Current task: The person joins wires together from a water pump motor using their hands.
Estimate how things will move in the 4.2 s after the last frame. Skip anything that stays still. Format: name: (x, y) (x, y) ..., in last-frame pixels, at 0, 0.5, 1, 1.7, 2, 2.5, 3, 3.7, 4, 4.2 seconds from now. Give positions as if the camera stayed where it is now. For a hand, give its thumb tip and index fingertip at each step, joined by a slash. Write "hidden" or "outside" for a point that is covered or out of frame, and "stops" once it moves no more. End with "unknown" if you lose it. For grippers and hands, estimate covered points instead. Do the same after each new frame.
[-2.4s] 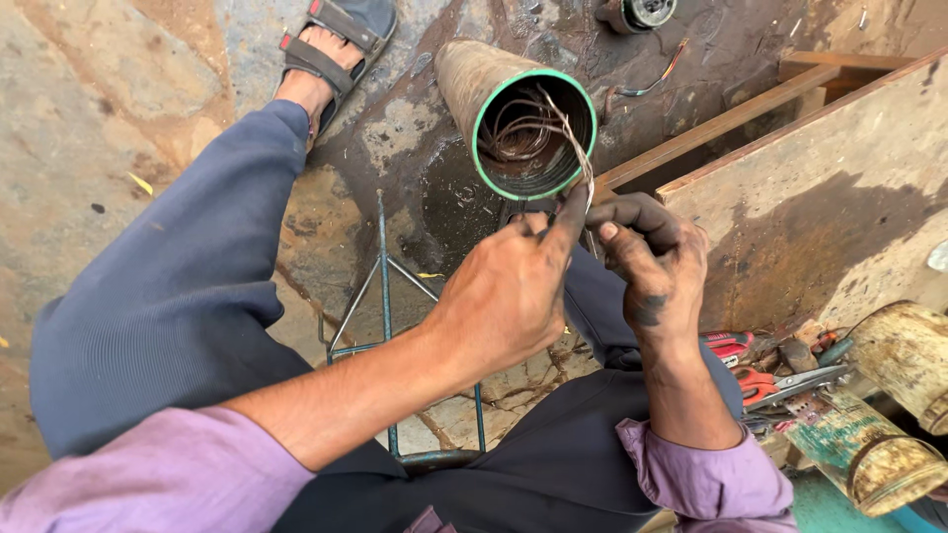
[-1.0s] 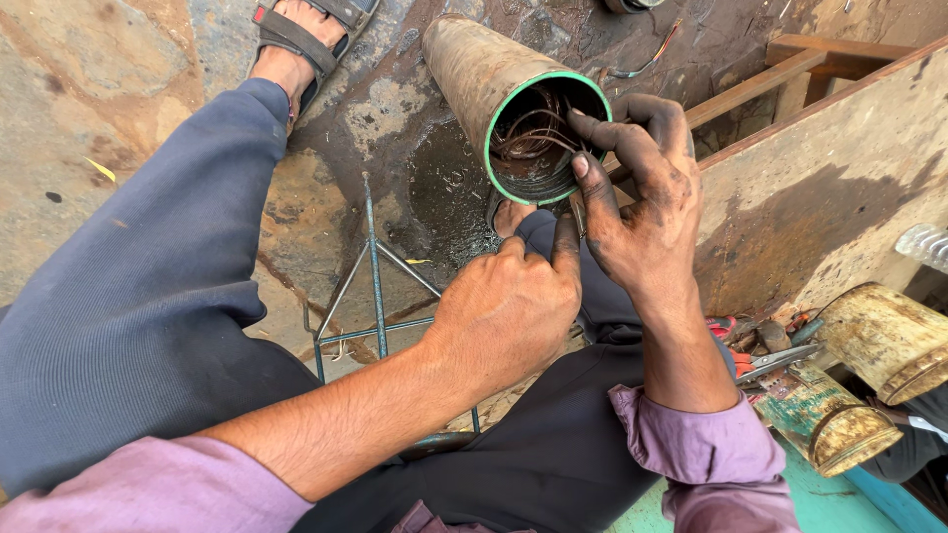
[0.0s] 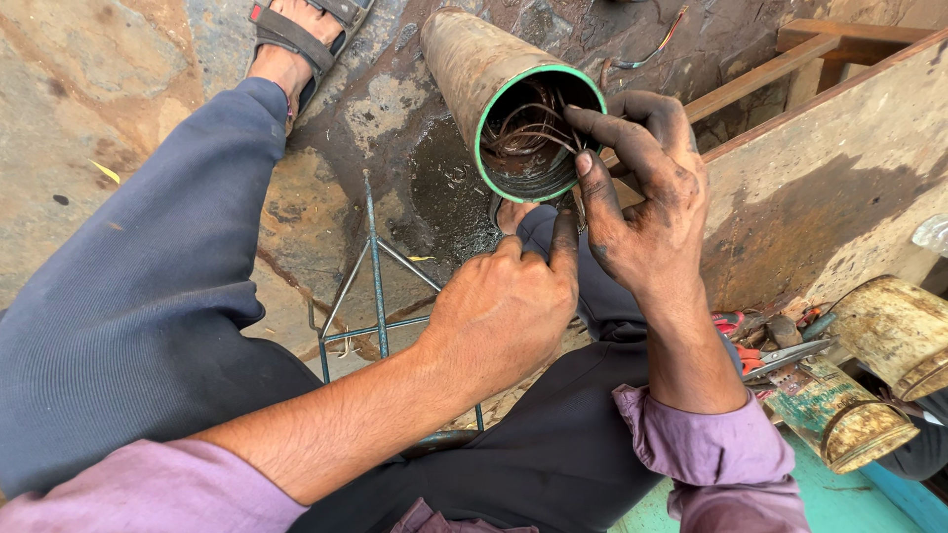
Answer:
motor lead wires with black end: (572, 148) (578, 173) (578, 168) (578, 165) stops
left hand: (539, 299)/(552, 211) (525, 300)/(552, 206) (526, 281)/(547, 199) (574, 262)/(590, 250) (565, 256)/(562, 264) (550, 255)/(559, 247) (548, 249)/(563, 210) (552, 250)/(580, 187) (558, 248)/(577, 165) (558, 244)/(578, 167)
right hand: (584, 154)/(582, 117) (639, 165)/(648, 127) (641, 184)/(650, 139) (628, 226)/(617, 200) (596, 229)/(598, 215) (579, 218)/(588, 220) (570, 217)/(583, 215) (568, 209)/(559, 215) (595, 204)/(589, 197) (575, 228)/(579, 215)

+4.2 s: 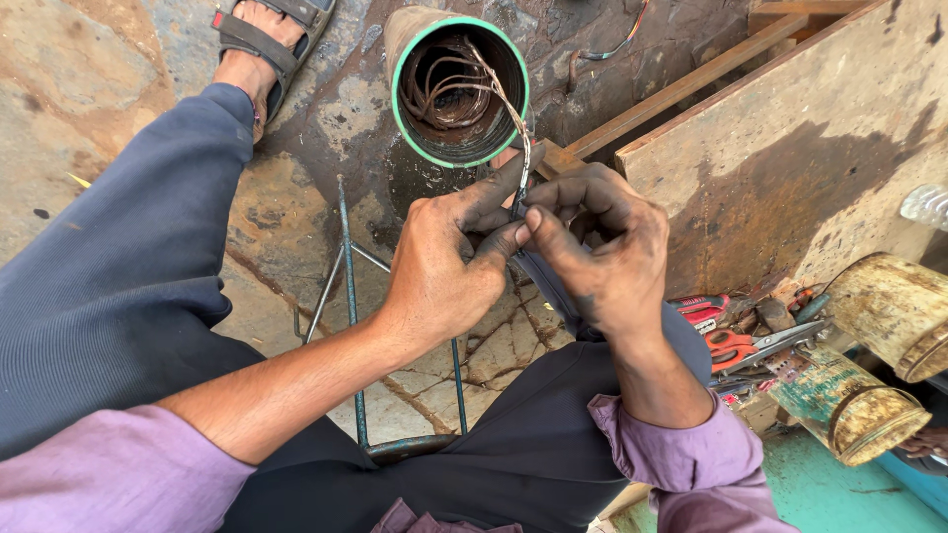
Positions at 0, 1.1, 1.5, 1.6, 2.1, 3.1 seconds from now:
left hand: (519, 230)/(530, 155) (527, 244)/(532, 154) (513, 243)/(521, 149) (518, 242)/(524, 149) (519, 239)/(533, 150) (509, 201)/(516, 195)
right hand: (532, 213)/(537, 201) (527, 218)/(532, 198) (524, 208)/(535, 201) (517, 204)/(529, 197) (516, 191)/(500, 192) (525, 225)/(518, 234)

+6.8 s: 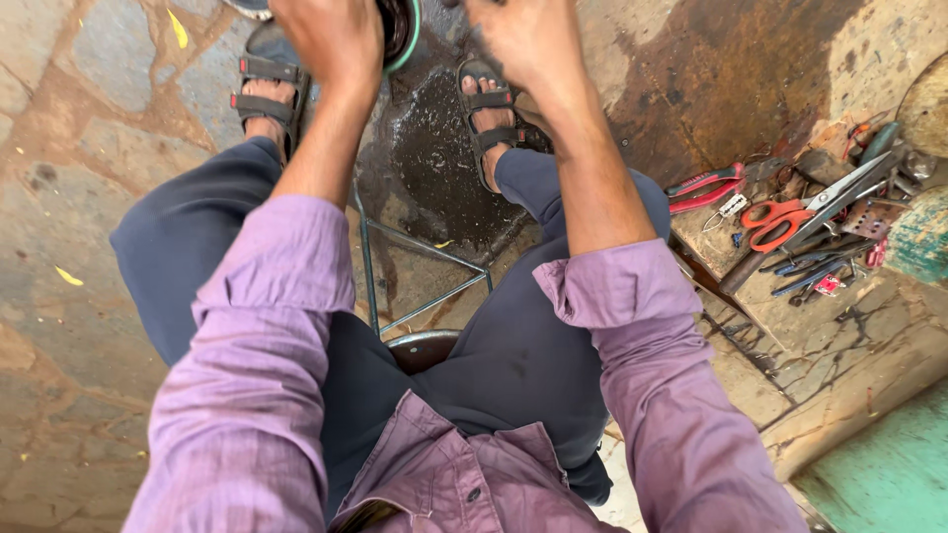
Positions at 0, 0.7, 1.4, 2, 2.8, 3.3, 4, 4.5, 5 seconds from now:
motor lead wires with black end: hidden (436, 7) (450, 0) outside outside outside outside outside outside
left hand: outside outside (443, 17)/outside outside outside outside outside (444, 3)/outside (463, 25)/outside
right hand: outside outside/(474, 28) outside outside outside outside outside outside outside

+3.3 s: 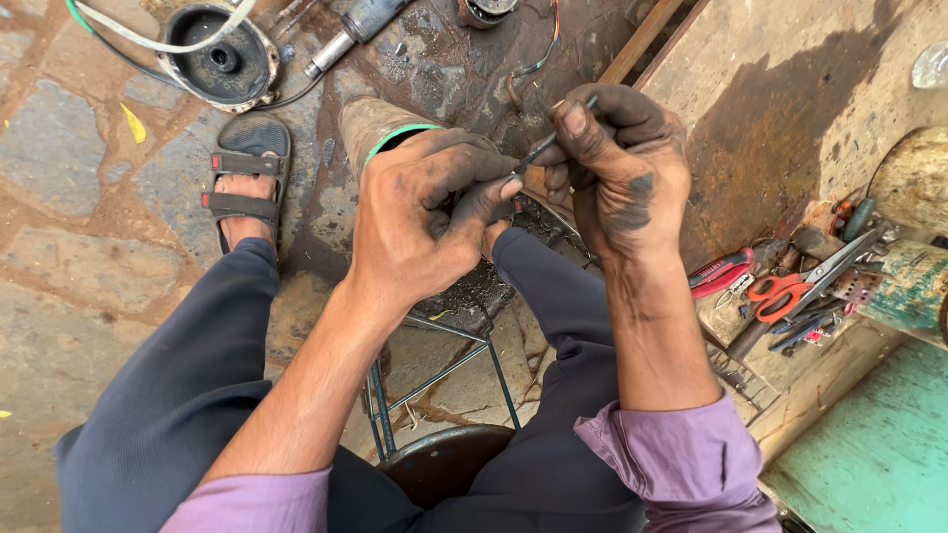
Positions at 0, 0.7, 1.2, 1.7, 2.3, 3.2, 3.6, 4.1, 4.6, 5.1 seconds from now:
motor lead wires with black end: (526, 160) (532, 173) (529, 181) (526, 186) (537, 183) (523, 186) (512, 186) (539, 186) (533, 182) (524, 188)
left hand: (504, 184)/(509, 173) (511, 193)/(509, 173) (516, 202)/(523, 178) (531, 216)/(493, 189) (513, 195)/(516, 173) (500, 173)/(501, 169) (505, 203)/(527, 169) (529, 214)/(520, 173) (517, 206)/(509, 186) (503, 190)/(492, 172)
right hand: (576, 115)/(575, 104) (549, 153)/(555, 127) (538, 172)/(547, 142) (545, 175)/(549, 133) (550, 178)/(559, 123) (550, 186)/(551, 169) (567, 172)/(567, 159) (559, 160)/(568, 149) (551, 173)/(555, 152) (554, 172)/(553, 154)

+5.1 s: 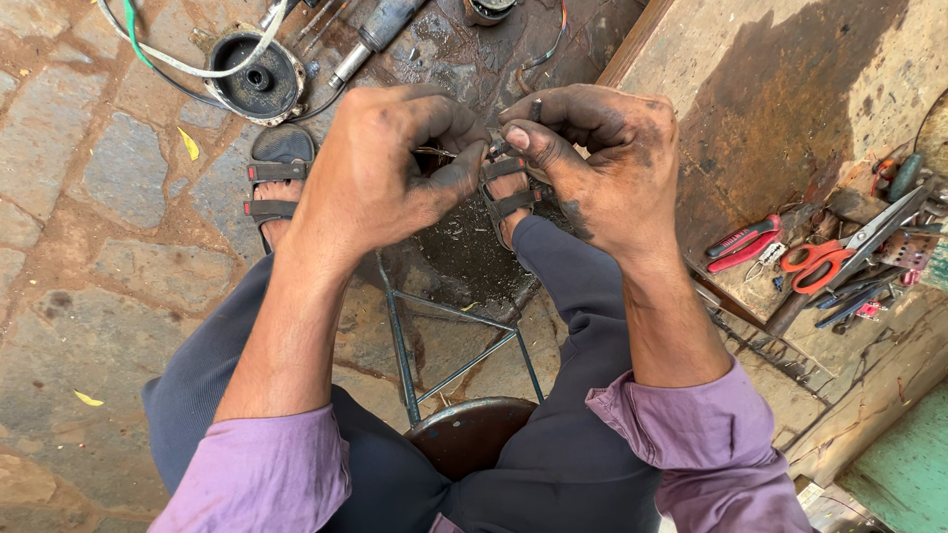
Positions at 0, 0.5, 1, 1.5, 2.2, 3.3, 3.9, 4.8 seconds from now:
left hand: (473, 154)/(460, 137) (471, 164)/(477, 134) (470, 171)/(471, 152) (474, 171)/(468, 144) (472, 177)/(481, 151) (460, 169)/(477, 147) (473, 179)/(447, 157) (464, 177)/(474, 154)
right hand: (514, 129)/(514, 112) (509, 135)/(510, 119) (512, 137)/(514, 118) (508, 142)/(514, 133) (518, 140)/(521, 127) (521, 149)/(525, 142) (516, 145)/(516, 138) (514, 141)/(516, 122)

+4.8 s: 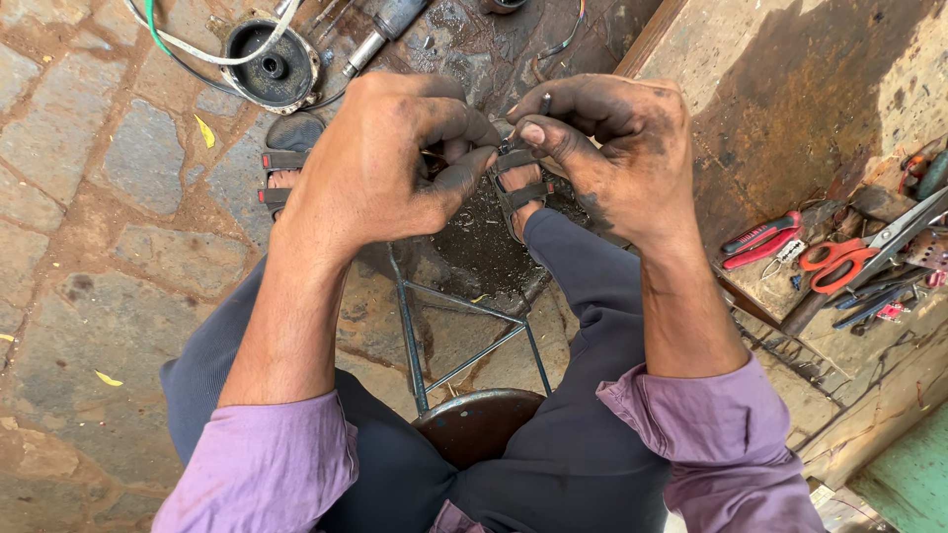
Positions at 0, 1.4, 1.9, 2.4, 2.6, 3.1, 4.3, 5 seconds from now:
motor lead wires with black end: (505, 145) (498, 149) (500, 160) (497, 164) (495, 157) (494, 155) (510, 175) (517, 176)
left hand: (472, 166)/(483, 143) (464, 142)/(456, 135) (464, 160)/(473, 143) (472, 164)/(461, 149) (468, 156)/(467, 136) (465, 151)/(465, 144) (486, 183)/(491, 152) (503, 188)/(513, 129)
right hand: (523, 129)/(526, 110) (541, 127)/(543, 114) (538, 135)/(550, 121) (540, 134)/(558, 113) (542, 124)/(558, 117) (552, 107)/(562, 113) (566, 122)/(537, 206) (548, 193)/(510, 222)

